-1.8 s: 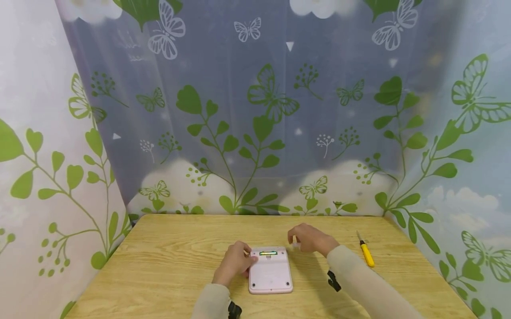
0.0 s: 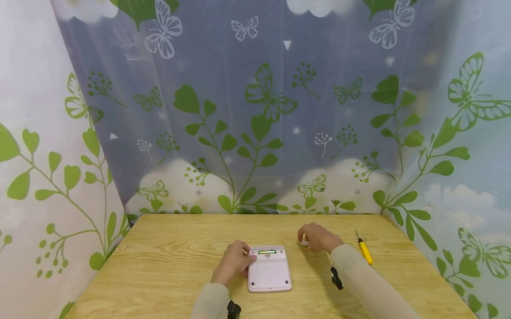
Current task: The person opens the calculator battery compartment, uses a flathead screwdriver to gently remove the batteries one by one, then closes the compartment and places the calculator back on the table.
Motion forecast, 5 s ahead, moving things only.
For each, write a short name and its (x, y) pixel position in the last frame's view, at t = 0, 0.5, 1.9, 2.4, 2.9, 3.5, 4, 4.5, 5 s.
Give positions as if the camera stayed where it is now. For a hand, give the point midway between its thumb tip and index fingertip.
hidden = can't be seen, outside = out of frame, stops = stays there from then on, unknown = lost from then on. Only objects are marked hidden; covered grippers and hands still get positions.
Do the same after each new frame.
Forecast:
small pink battery cover: (305, 243) (306, 243) (308, 240) (313, 238) stops

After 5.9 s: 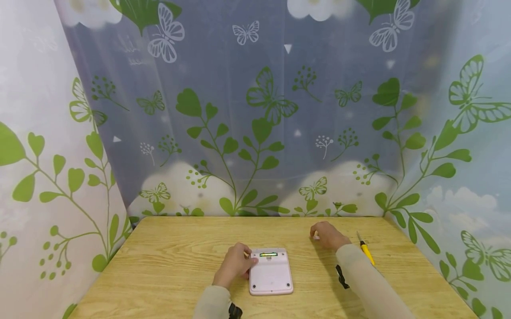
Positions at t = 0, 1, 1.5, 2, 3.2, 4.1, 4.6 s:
right hand: (312, 235) (315, 233) (327, 232) (345, 235) (360, 240) unknown

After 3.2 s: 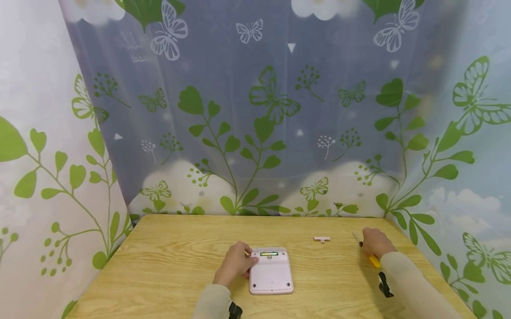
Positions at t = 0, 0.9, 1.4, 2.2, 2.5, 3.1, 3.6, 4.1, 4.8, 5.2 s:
yellow-handled screwdriver: (368, 253) hidden hidden (327, 243) (322, 243) (313, 241) (304, 238) (297, 240) (293, 239) (291, 239)

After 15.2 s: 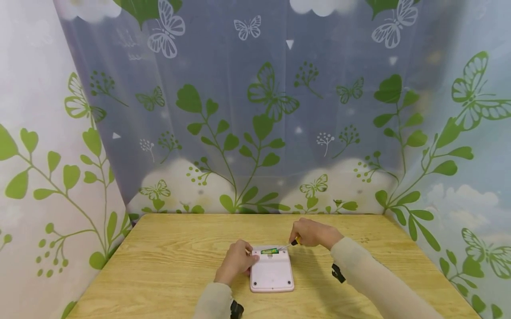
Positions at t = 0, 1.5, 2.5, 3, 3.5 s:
yellow-handled screwdriver: (295, 242) (328, 237) (366, 247) (380, 254) (386, 256)
right hand: (294, 237) (327, 233) (358, 241) (372, 244) (378, 245)

